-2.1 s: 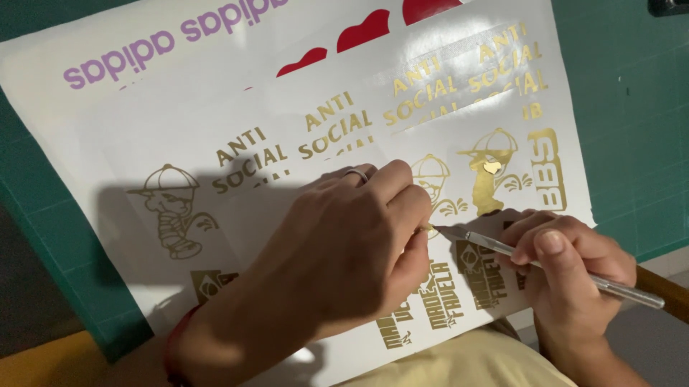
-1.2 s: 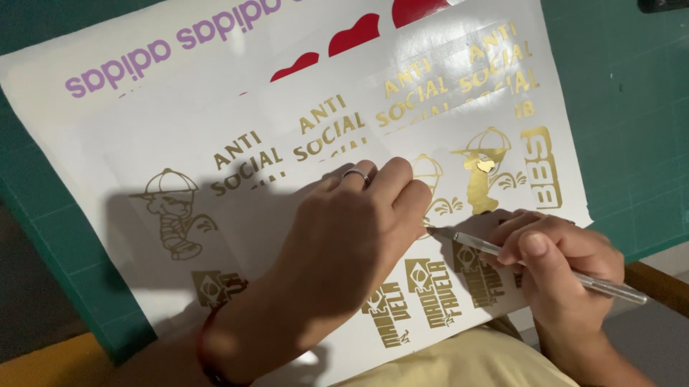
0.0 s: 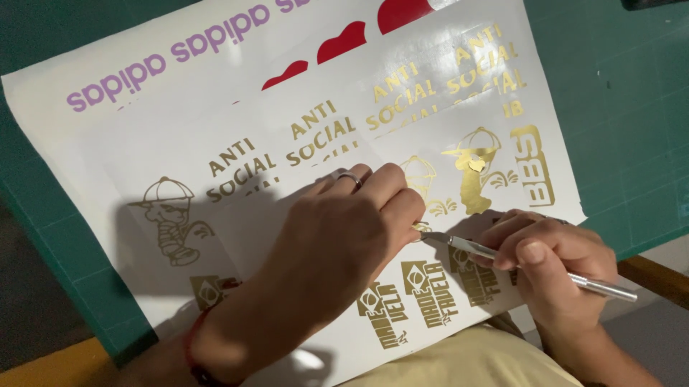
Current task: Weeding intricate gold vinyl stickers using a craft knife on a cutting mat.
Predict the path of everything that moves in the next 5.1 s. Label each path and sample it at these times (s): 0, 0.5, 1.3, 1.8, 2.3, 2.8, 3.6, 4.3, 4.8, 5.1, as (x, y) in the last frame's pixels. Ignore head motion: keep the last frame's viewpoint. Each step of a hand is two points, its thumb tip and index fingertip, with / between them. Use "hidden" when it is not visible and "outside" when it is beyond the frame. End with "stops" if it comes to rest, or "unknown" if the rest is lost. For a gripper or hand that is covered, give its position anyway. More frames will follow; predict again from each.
silver craft knife: (531, 266) (531, 263) (526, 259) (525, 259) (527, 260) (528, 261) (527, 261) (520, 258) stops
small gold vinyl scraps: (420, 226) (415, 224) (406, 222) (412, 221) (420, 223) (415, 223) (415, 220) (403, 217) stops
left hand: (415, 233)/(397, 224) (389, 220)/(381, 247) (396, 223)/(386, 229) (386, 201)/(387, 217) (407, 215)/(392, 231) (397, 210)/(386, 234) (413, 227)/(391, 224) (388, 212)/(370, 234) (397, 215)/(384, 222) (393, 205)/(382, 218)
right hand: (526, 243)/(508, 267) (540, 249)/(513, 261) (519, 230)/(504, 256) (516, 231)/(500, 255) (533, 247)/(509, 263) (524, 233)/(503, 257) (527, 245)/(504, 263) (516, 231)/(500, 255) (510, 237)/(495, 258) (501, 240)/(487, 258)

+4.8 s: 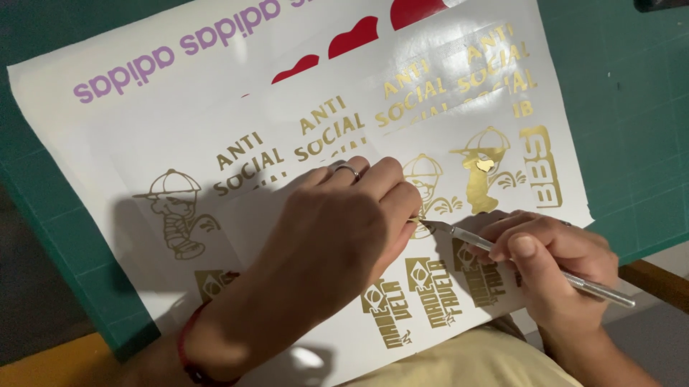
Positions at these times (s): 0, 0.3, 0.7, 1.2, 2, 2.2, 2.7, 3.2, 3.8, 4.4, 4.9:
small gold vinyl scraps: (416, 219) (417, 217) (415, 215) (417, 216) (413, 233) (411, 233) (410, 230) (420, 225) stops
left hand: (405, 214)/(393, 221) (401, 203)/(390, 216) (407, 211)/(390, 213) (403, 198)/(392, 214) (389, 231)/(376, 248) (389, 229)/(372, 247) (407, 226)/(394, 227) (376, 206)/(390, 222) (406, 224)/(391, 219) (404, 217)/(392, 219) (408, 226)/(396, 220)
right hand: (518, 238)/(502, 259) (510, 241)/(494, 259) (522, 234)/(503, 257) (507, 245)/(493, 262) (522, 247)/(505, 268) (518, 248)/(503, 267) (513, 245)/(504, 266) (511, 245)/(500, 266) (504, 249)/(491, 265) (512, 244)/(498, 267) (510, 249)/(493, 267)

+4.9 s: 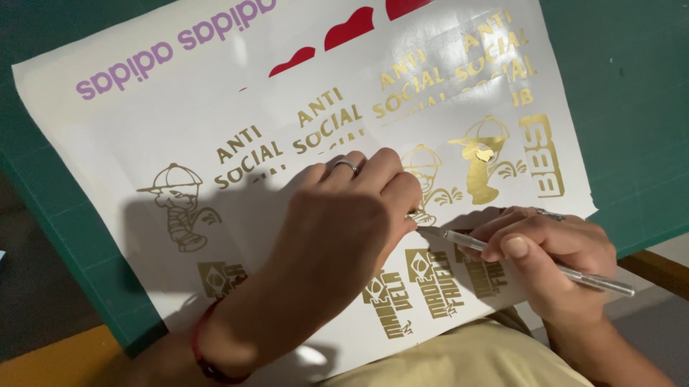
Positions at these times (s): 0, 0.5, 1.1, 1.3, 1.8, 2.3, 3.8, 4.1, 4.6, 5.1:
silver craft knife: (525, 259) (535, 256) (525, 256) (523, 256) (526, 256) (519, 257) (523, 257) (530, 256) (542, 254) (573, 238)
small gold vinyl scraps: (415, 215) (422, 219) (414, 219) (412, 219) (416, 217) (415, 217) (421, 219) (425, 218) (416, 217) (456, 221)
left hand: (407, 218)/(393, 211) (408, 203)/(382, 233) (399, 215)/(384, 226) (409, 223)/(391, 213) (407, 214)/(394, 215) (386, 202)/(387, 222) (406, 202)/(390, 219) (413, 218)/(400, 218) (396, 212)/(388, 224) (451, 227)/(451, 226)
right hand: (509, 239)/(493, 257) (530, 233)/(511, 251) (510, 230)/(497, 253) (510, 231)/(498, 256) (511, 232)/(497, 255) (501, 238)/(485, 253) (506, 237)/(492, 254) (522, 238)/(506, 254) (545, 230)/(522, 252) (579, 225)/(551, 237)

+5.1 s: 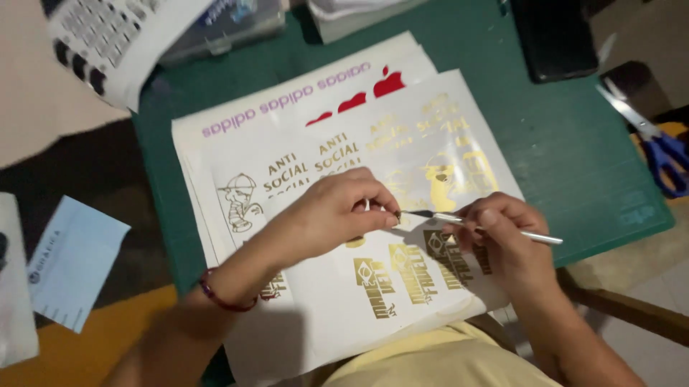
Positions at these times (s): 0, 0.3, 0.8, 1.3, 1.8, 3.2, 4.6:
silver craft knife: (481, 226) (485, 221) (502, 215) (559, 200) (613, 196) outside outside
small gold vinyl scraps: (397, 216) (410, 203) (419, 191) (487, 190) (553, 187) (671, 186) (660, 205)
left hand: (392, 219)/(396, 222) (407, 207)/(405, 212) (416, 195)/(412, 202) (477, 193)/(475, 197) (544, 189)/(540, 190) (635, 192)/(646, 184) (645, 216)/(665, 165)
right hand: (480, 214)/(470, 228) (480, 211)/(469, 225) (511, 212)/(487, 202) (508, 210)/(526, 186) (561, 190)/(573, 190) (673, 193)/(686, 198) (671, 209)/(688, 207)

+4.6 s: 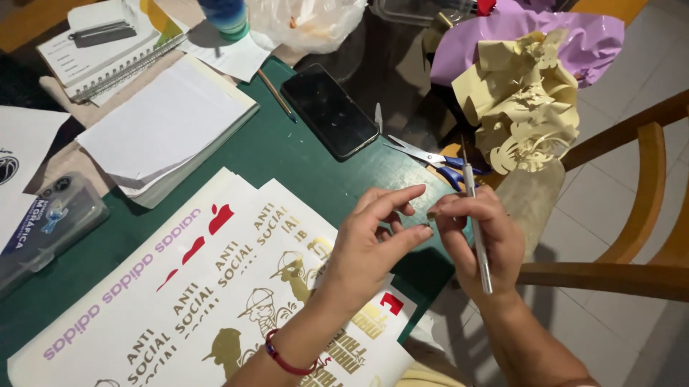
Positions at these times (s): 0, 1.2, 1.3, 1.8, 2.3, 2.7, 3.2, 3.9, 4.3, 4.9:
silver craft knife: (475, 217) (447, 213) (435, 211) (467, 205) (438, 218) (481, 201) (559, 43) (554, 38) (511, 62) (336, 76)
small gold vinyl scraps: (431, 218) (413, 207) (415, 206) (429, 202) (404, 216) (439, 195) (476, 128) (519, 48) hidden hidden
left hand: (426, 231)/(425, 187) (405, 209)/(417, 190) (400, 207)/(412, 189) (382, 194)/(413, 187) (389, 198)/(412, 183) (391, 209)/(418, 192) (353, 230)/(401, 224) (269, 299)/(353, 289) (317, 343)/(329, 329) (324, 354)/(328, 350)
right hand: (440, 218)/(444, 213) (413, 220)/(420, 210) (414, 222)/(413, 209) (436, 206)/(439, 201) (400, 228)/(409, 219) (450, 196)/(448, 196) (559, 4)/(560, 12) (534, 35)/(531, 36) (490, 51)/(484, 63) (303, 119)/(333, 84)

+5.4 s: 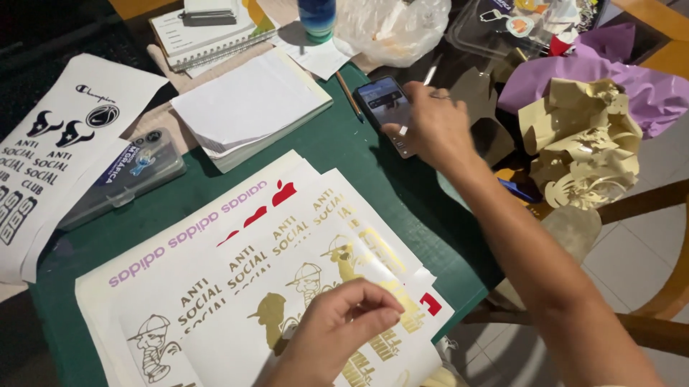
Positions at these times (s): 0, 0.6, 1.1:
silver craft knife: (422, 95) (511, 242) (521, 247)
left hand: (396, 313)/(401, 312) (471, 252)/(470, 254) (485, 252)/(489, 251)
right hand: (384, 130)/(407, 89) (467, 257)/(477, 241) (482, 253)/(487, 245)

